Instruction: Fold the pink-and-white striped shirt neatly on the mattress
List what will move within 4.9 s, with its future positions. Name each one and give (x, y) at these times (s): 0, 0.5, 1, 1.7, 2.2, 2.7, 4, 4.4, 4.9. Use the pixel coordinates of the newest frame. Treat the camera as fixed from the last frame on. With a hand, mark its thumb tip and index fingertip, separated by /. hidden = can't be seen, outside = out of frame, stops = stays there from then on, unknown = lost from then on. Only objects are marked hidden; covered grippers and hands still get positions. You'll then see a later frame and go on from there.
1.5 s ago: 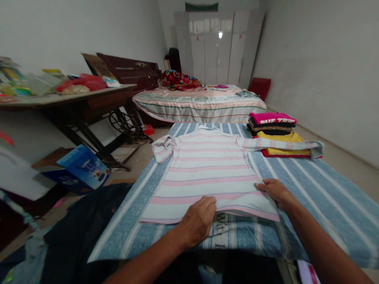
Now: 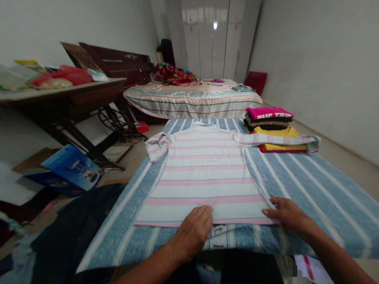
pink-and-white striped shirt: (205, 167) (205, 166) (204, 166) (204, 166) (203, 167) (202, 162) stops
left hand: (207, 223)/(214, 218) (218, 186)/(215, 185) (223, 174)/(217, 164) (219, 172)/(213, 163) (217, 164)/(212, 157) unknown
right hand: (262, 209)/(264, 210) (260, 213)/(269, 214) (246, 175)/(253, 183) (223, 171)/(226, 162) (225, 173)/(232, 164) (224, 159)/(232, 151) (217, 139)/(222, 136) (216, 139)/(221, 136) (216, 142)/(220, 138)

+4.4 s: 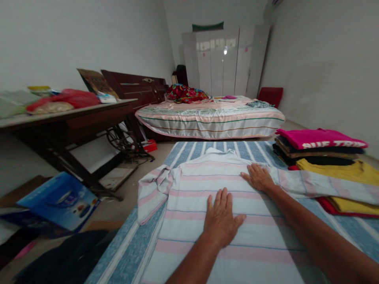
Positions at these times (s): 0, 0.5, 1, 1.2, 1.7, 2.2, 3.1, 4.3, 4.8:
left hand: (244, 217)/(231, 195) (190, 180)/(189, 179) (176, 184)/(180, 179) (185, 175)/(187, 172) (194, 172)/(192, 167) (196, 179)/(195, 175) (194, 202)/(197, 202) (156, 177)/(158, 180) (129, 196)/(131, 197)
right hand: (241, 174)/(247, 168) (242, 179)/(246, 172) (242, 180)/(247, 173) (242, 180)/(247, 171) (242, 179)/(247, 172) (243, 179)/(248, 173) (244, 181)/(249, 176) stops

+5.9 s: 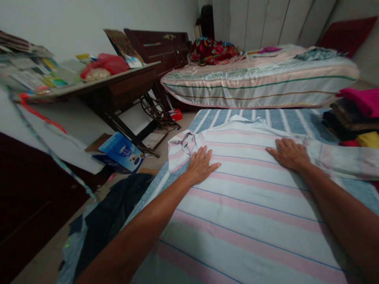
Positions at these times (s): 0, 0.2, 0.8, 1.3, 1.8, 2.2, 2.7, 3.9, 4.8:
pink-and-white striped shirt: (243, 180) (238, 183) (246, 189) (248, 193) (248, 203) (251, 202) (245, 204) (249, 199) (244, 197)
left hand: (218, 164)/(211, 152) (218, 165)/(209, 153) (229, 186)/(217, 168) (243, 215)/(229, 185) (250, 254)/(236, 210) (210, 233)/(198, 204) (198, 239)/(190, 209) outside/(262, 256) outside/(255, 251)
right hand: (268, 149)/(276, 147) (268, 148)/(276, 146) (277, 172)/(287, 158) (293, 217)/(305, 193) (302, 275)/(307, 234) outside/(306, 266) outside outside outside

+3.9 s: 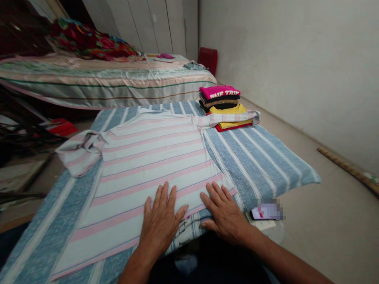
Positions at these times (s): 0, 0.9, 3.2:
pink-and-white striped shirt: (154, 159) (153, 162) (149, 148)
left hand: (183, 207)/(175, 189) (180, 209)/(172, 190) (208, 132)/(201, 124)
right hand: (201, 226)/(200, 196) (212, 215)/(210, 192) (195, 122)/(198, 125)

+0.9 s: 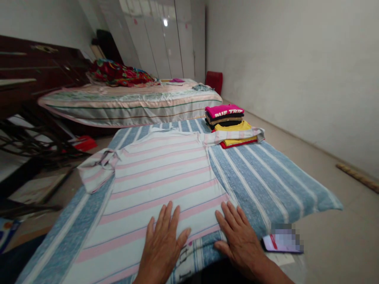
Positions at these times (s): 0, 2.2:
pink-and-white striped shirt: (161, 180) (159, 166)
left hand: (186, 231)/(178, 210) (214, 151)/(208, 142)
right hand: (218, 241)/(216, 214) (201, 141)/(204, 144)

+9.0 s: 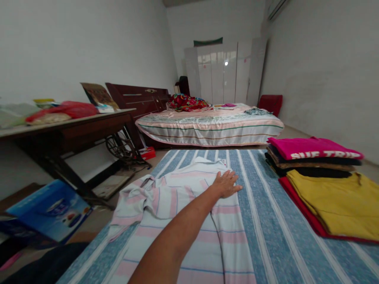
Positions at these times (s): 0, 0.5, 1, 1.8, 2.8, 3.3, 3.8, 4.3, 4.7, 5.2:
pink-and-white striped shirt: (189, 217) (186, 225) (176, 235) (183, 226) (184, 255) (185, 251) (188, 254) (186, 259) (181, 271) outside
left hand: (243, 187)/(239, 178) (233, 210)/(230, 197) outside/(243, 265) outside/(244, 265) (229, 230)/(226, 232) (231, 230)/(228, 227) unknown

